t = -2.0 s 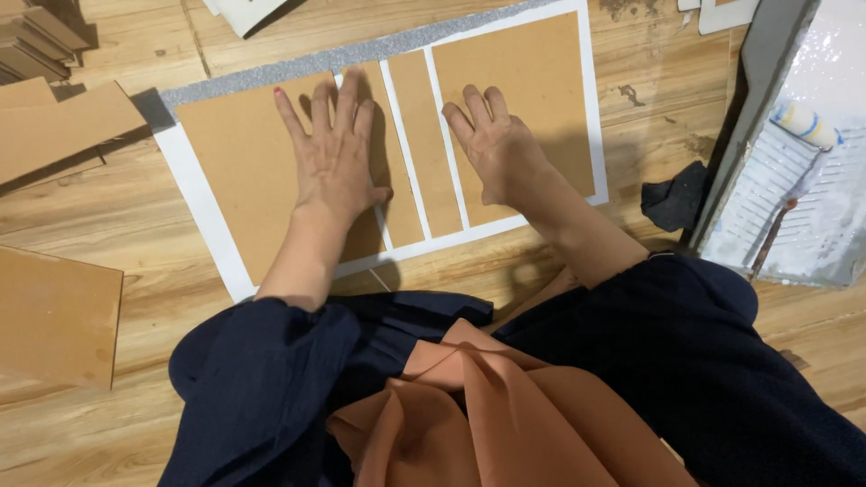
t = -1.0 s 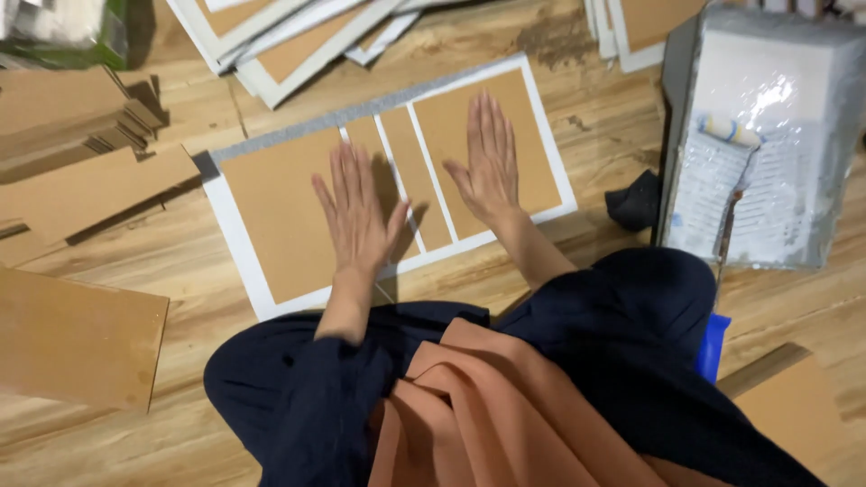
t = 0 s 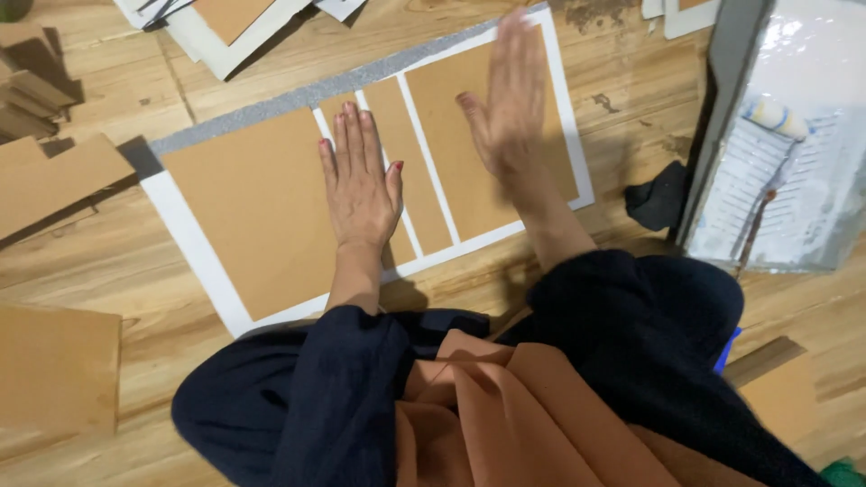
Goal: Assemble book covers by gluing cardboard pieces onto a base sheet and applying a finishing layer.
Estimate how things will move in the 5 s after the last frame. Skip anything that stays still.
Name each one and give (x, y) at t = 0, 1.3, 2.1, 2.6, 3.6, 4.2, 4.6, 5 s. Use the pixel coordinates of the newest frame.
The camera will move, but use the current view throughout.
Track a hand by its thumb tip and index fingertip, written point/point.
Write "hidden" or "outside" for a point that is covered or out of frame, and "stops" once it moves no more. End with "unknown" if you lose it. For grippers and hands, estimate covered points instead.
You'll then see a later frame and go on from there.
black book cover lined with cardboard panels: (372, 173) (364, 177) (371, 179) (328, 204) (412, 119) (432, 143) (422, 148) (429, 159)
black wiping cloth: (658, 199) (658, 199) (658, 199) (658, 199) (658, 199) (645, 186) (634, 176) (622, 164)
left hand: (396, 161)/(364, 114) (389, 141)/(350, 95) (379, 206)/(341, 162) (507, 304)/(470, 226) (333, 399)/(283, 341) (319, 264)/(273, 272) (320, 280)/(271, 291) (352, 294)/(255, 277)
right hand: (461, 92)/(506, 25) (393, 141)/(420, 70) (555, 131)/(588, 120) (519, 192)/(527, 174) (646, 184)/(679, 156) (612, 185)/(635, 158) (615, 170)/(617, 159) (632, 176)/(633, 159)

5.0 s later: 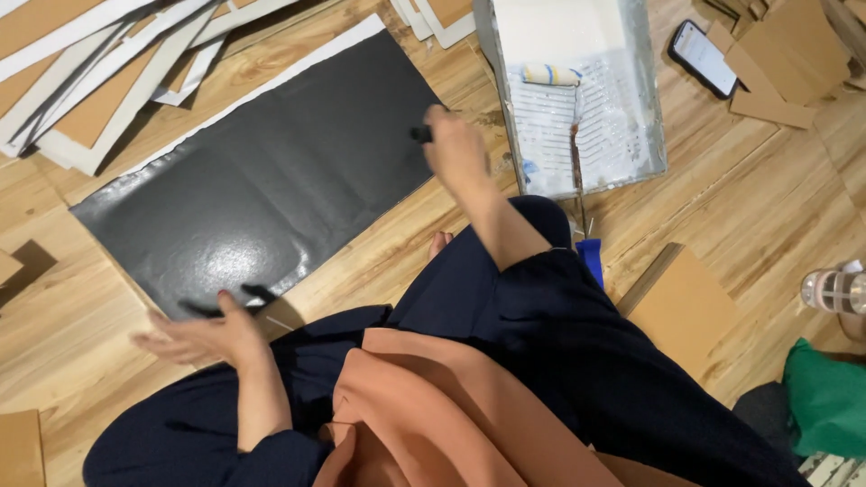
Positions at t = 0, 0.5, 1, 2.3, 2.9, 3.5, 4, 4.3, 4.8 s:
black book cover lined with cardboard panels: (268, 176) (279, 166) (278, 160) (259, 162) (257, 166) (264, 159) (263, 162) (263, 169) (262, 169)
black wiping cloth: (422, 134) (352, 168) (255, 100) (362, 10) (356, 19) (288, 77) (292, 182) (453, 119) (324, 210)
left hand: (223, 297)/(142, 314) (315, 219)/(297, 188) (310, 211)/(277, 178) (306, 210)/(269, 173) (307, 206)/(267, 172) (306, 206)/(270, 172) (295, 209)/(263, 173) (300, 214)/(263, 176) (298, 213)/(270, 178)
right hand: (437, 141)/(430, 128) (359, 202)/(352, 182) (270, 116)/(266, 111) (369, 31)/(372, 18) (369, 28)/(366, 24) (313, 105)/(294, 87) (304, 212)/(300, 211) (458, 127)/(463, 118) (339, 221)/(337, 223)

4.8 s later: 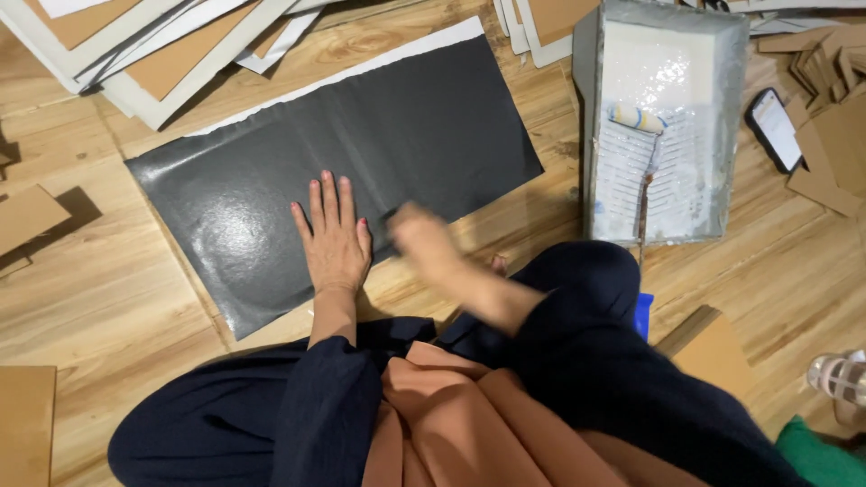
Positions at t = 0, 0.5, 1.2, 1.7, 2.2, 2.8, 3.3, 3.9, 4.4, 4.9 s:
black book cover lined with cardboard panels: (338, 169) (345, 173) (351, 176) (363, 167) (367, 174) (399, 167) (381, 166) (369, 172) (358, 172) (349, 169)
black wiping cloth: (392, 223) (355, 76) (315, 94) (331, 154) (274, 259) (191, 307) (235, 309) (235, 126) (298, 116) (482, 115)
left hand: (365, 221)/(345, 179) (369, 222)/(356, 177) (362, 221)/(341, 180) (379, 250)/(367, 208) (378, 276)/(376, 249) (408, 284)/(409, 258) (384, 251)/(355, 246) (385, 276)/(375, 246) (403, 281)/(388, 253) (398, 273)/(382, 243)
right hand: (401, 234)/(397, 235) (376, 90)/(358, 90) (326, 104)/(331, 107) (341, 167)/(342, 163) (296, 262)/(303, 261) (209, 314)/(231, 300) (257, 322)/(267, 319) (268, 139)/(254, 135) (316, 137)/(306, 137) (477, 126)/(479, 120)

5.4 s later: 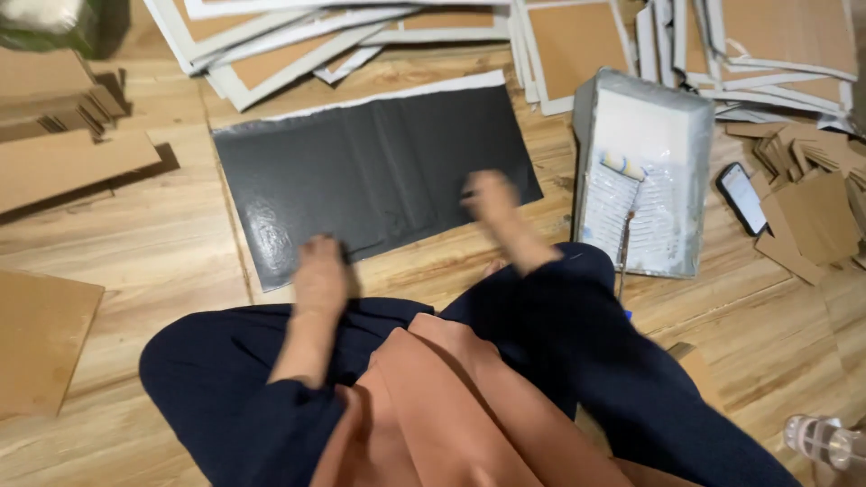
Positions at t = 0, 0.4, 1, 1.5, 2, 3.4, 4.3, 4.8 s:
black book cover lined with cardboard panels: (376, 173) (377, 162) (374, 164) (373, 172) (346, 114) outside stops
black wiping cloth: (470, 195) (533, 234) (526, 230) stops
left hand: (330, 262)/(332, 252) (282, 272)/(270, 267) (313, 275)/(300, 254) (483, 242)/(464, 180) (440, 154)/(444, 179) (180, 179)/(166, 173) outside outside
right hand: (469, 195)/(471, 192) (540, 210)/(544, 208) (531, 169)/(548, 176) (548, 166)/(545, 169) (533, 164)/(489, 215) (417, 162)/(418, 159) (404, 194)/(406, 188) (402, 183)/(400, 188)

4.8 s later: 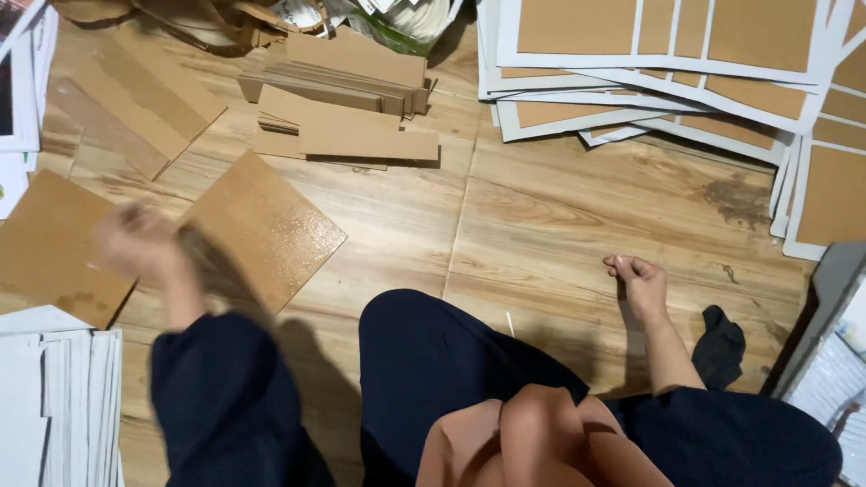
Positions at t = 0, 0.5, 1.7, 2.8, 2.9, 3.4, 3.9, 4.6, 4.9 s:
white base sheet with a grey edge: hidden hidden (512, 270) (584, 252) (579, 247) (587, 240) stops
glue-coated brown cardboard panel: (262, 233) (262, 233) (262, 233) (262, 233) (262, 233) (262, 233) (267, 236) (355, 198) (516, 190)
right hand: (614, 258)/(607, 261) (606, 259)/(601, 261) (676, 289)/(689, 281) (702, 282)/(718, 271) (695, 273)/(709, 262) (400, 235)/(389, 220) (356, 233)/(345, 228) (383, 201)/(386, 199) (591, 214)/(590, 209)

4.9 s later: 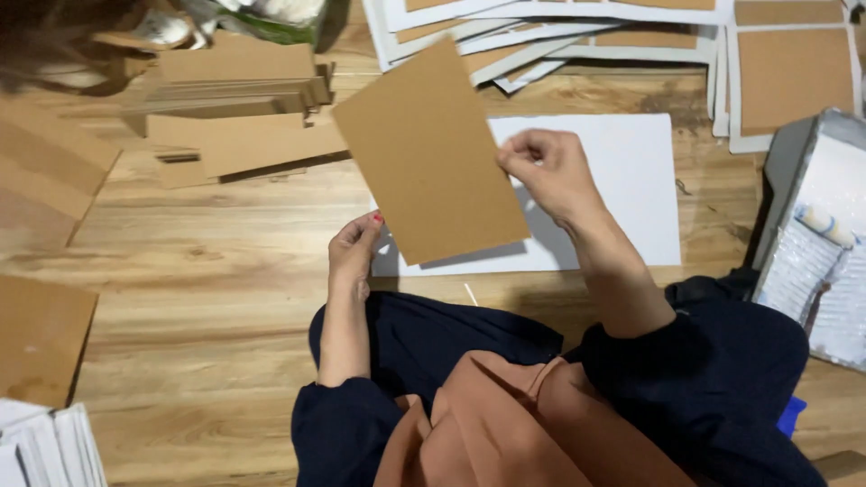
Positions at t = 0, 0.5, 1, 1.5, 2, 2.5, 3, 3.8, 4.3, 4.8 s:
glue-coated brown cardboard panel: (430, 156) (441, 193) stops
left hand: (377, 215)/(375, 216) (386, 225)/(382, 224) stops
right hand: (498, 164)/(496, 158) (500, 205)/(497, 204) (506, 204)/(503, 204) (511, 202)/(509, 203) (506, 200)/(507, 202) stops

